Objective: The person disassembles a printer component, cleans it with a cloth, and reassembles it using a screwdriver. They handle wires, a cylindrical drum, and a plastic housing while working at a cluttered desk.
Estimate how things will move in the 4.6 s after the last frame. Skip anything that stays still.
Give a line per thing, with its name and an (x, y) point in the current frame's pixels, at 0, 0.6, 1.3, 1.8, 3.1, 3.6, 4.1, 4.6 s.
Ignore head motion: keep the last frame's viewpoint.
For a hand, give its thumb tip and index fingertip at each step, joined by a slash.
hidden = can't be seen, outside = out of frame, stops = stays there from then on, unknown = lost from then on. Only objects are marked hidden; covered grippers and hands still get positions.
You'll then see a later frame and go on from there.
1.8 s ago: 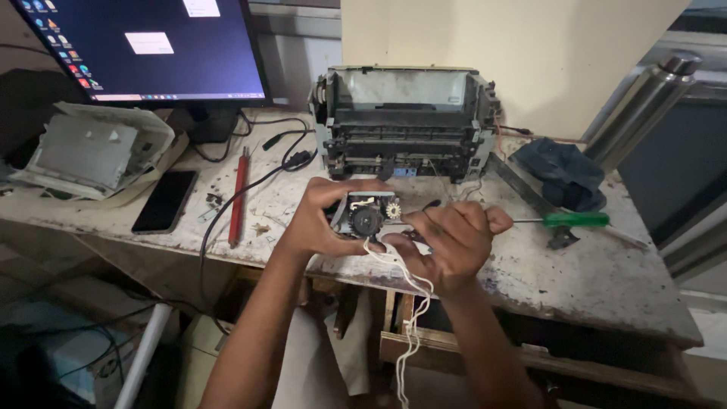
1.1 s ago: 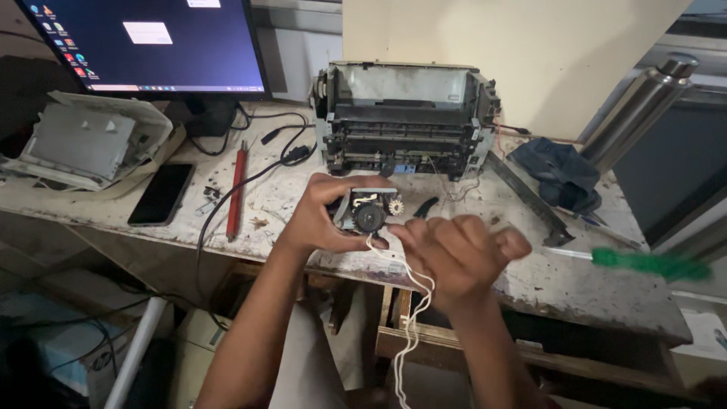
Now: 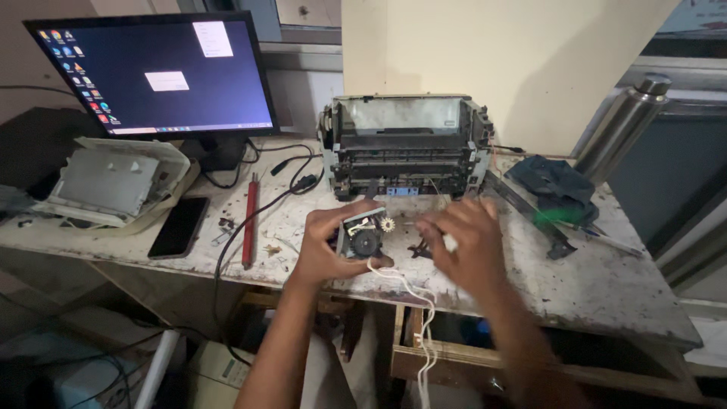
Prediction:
printer fuser roller assembly with wires: (363, 235) (397, 247) (381, 253) (385, 259) (359, 268) stops
green-handled screwdriver: (541, 216) (576, 196) (582, 234) (566, 260) (513, 302) stops
small black plastic lever: (226, 224) (226, 224) (226, 224) (226, 224) hidden (239, 226) (278, 222) (318, 218)
left hand: (388, 264)/(375, 207) (435, 280)/(455, 230) (428, 287)/(445, 241) (476, 285)/(462, 217) (212, 230)/(211, 222) (255, 215)/(253, 202) (308, 233)/(313, 222) (309, 238)/(312, 222)
right hand: (420, 224)/(423, 221) (462, 217)/(462, 207) (483, 239)/(490, 233) (479, 197)/(495, 197) (486, 219)/(484, 208) (337, 224)/(336, 213) (302, 234)/(300, 227) (319, 236)/(305, 214)

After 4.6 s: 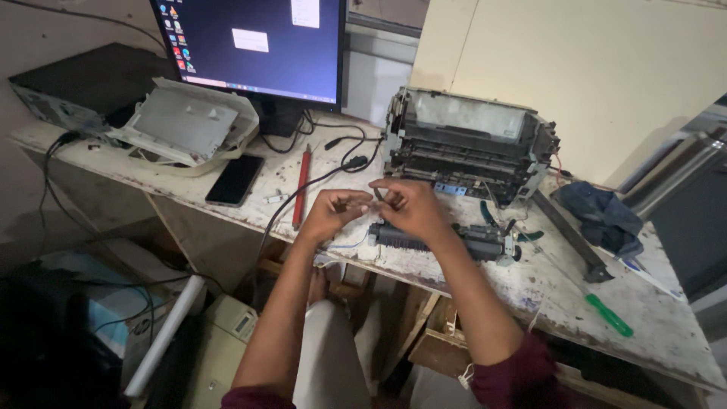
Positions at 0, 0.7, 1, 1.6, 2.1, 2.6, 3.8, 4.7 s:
small black plastic lever: (378, 194) (376, 202) (376, 207) (378, 201) (383, 208) (382, 209) (403, 184) hidden
small silver metal bracket: (275, 198) (275, 198) (275, 198) (275, 198) (275, 198) (275, 198) hidden (381, 199)
left hand: (366, 211)/(370, 198) (370, 215)/(374, 205) (370, 218)/(373, 208) (359, 195)/(366, 199) (370, 217)/(378, 206) (371, 219)/(375, 210) (276, 191)/(278, 174) (374, 215)/(373, 212)
right hand: (381, 210)/(372, 188) (378, 203)/(375, 193) (385, 193)/(382, 189) (385, 192)/(379, 187) (390, 203)/(382, 199) (385, 210)/(378, 195) (394, 186)/(394, 180) (372, 202)/(371, 196)

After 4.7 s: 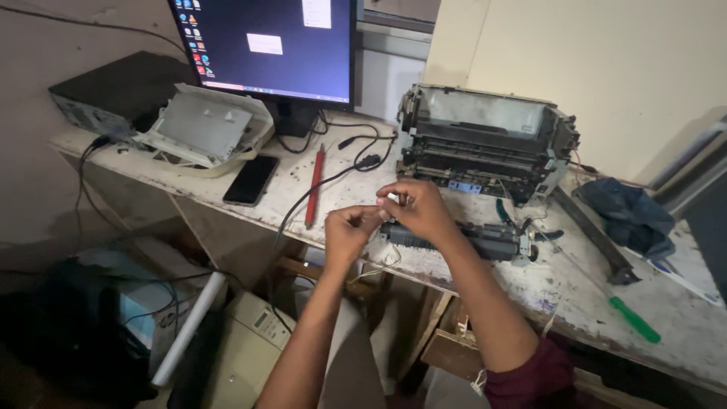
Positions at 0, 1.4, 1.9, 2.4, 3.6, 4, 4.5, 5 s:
small silver metal bracket: (392, 198) (385, 219) stops
left hand: (384, 215)/(383, 211) (375, 224)/(378, 224) (379, 222)/(383, 215) (378, 221)/(382, 218) (380, 222)/(381, 229) (379, 223)/(378, 231) (379, 223)/(378, 230) (381, 225)/(384, 215)
right hand: (382, 202)/(381, 195) (386, 211)/(379, 204) (386, 212)/(376, 210) (385, 216)/(376, 211) (387, 217)/(379, 212) (394, 218)/(380, 219) (399, 221)/(382, 218) (396, 210)/(390, 214)

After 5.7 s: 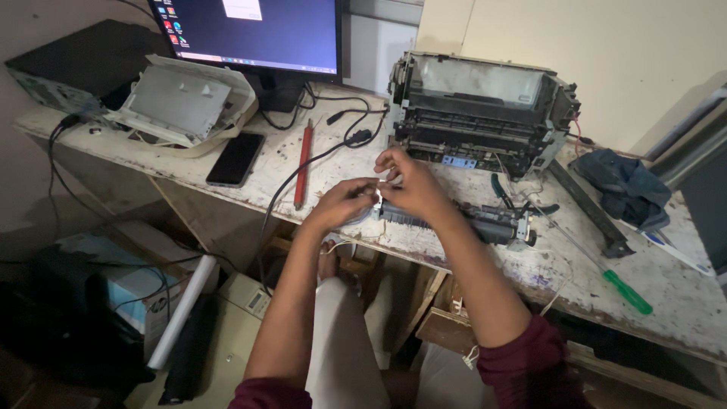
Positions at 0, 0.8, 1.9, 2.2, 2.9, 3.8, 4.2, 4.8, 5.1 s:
printer fuser roller assembly with wires: (459, 220) (461, 219) (453, 223) (469, 243) (410, 245) (474, 241) (472, 227) (443, 191) (436, 186)
green-handled screwdriver: (607, 274) (607, 274) (607, 274) (607, 274) (607, 274) (607, 274) (607, 274) (607, 274) (695, 259)
left hand: (373, 201)/(379, 185) (381, 204)/(379, 209) (376, 210)/(378, 212) (385, 251)/(378, 237) (388, 297)/(388, 248) (473, 264)/(469, 236) (470, 245)/(463, 215) (464, 207)/(477, 193) (465, 206)/(477, 186)
right hand: (377, 188)/(379, 164) (536, 183)/(540, 177) (432, 262)/(438, 235) (420, 268)/(413, 237) (406, 262)/(407, 228) (478, 252)/(466, 228) (487, 254)/(491, 236) (547, 210)/(543, 196) (577, 198)/(578, 199)

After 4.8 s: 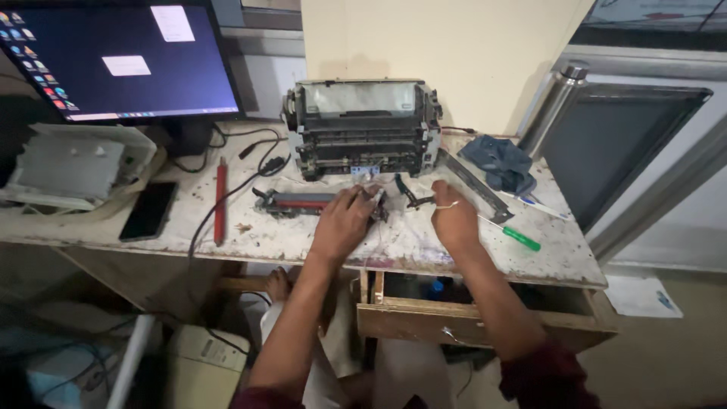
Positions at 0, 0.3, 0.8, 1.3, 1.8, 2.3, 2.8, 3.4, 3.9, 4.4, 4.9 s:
green-handled screwdriver: (504, 229) (545, 217) (488, 214) (480, 217) (476, 213) (475, 202) (470, 192) (482, 208) (480, 209) (475, 207) (472, 197)
right hand: (443, 201)/(437, 190) (454, 186)/(456, 187) (400, 214)/(407, 215) (396, 216)/(404, 219) (395, 217)/(402, 217) (398, 219)/(405, 221) (395, 232)/(402, 235) (402, 216)/(407, 218) (401, 214)/(405, 217) (399, 215)/(402, 216) (398, 233)/(401, 234)

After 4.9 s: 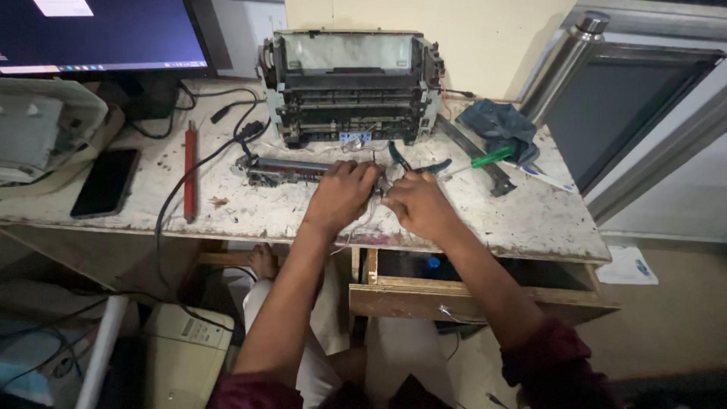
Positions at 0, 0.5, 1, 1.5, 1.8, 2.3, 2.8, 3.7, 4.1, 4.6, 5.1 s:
green-handled screwdriver: (474, 164) (483, 176) (480, 175) (480, 169) (477, 172) (473, 176) (483, 173) (477, 181) (474, 185) (494, 200) (492, 196)
right hand: (389, 205)/(392, 205) (394, 185)/(399, 187) (389, 184)/(397, 190) (390, 188)/(396, 191) (390, 192)/(397, 193) (390, 192)/(396, 196) (389, 193)/(394, 192) (389, 197)/(395, 198) (386, 197)/(387, 194) (390, 196)/(398, 199) (389, 194)/(396, 195)

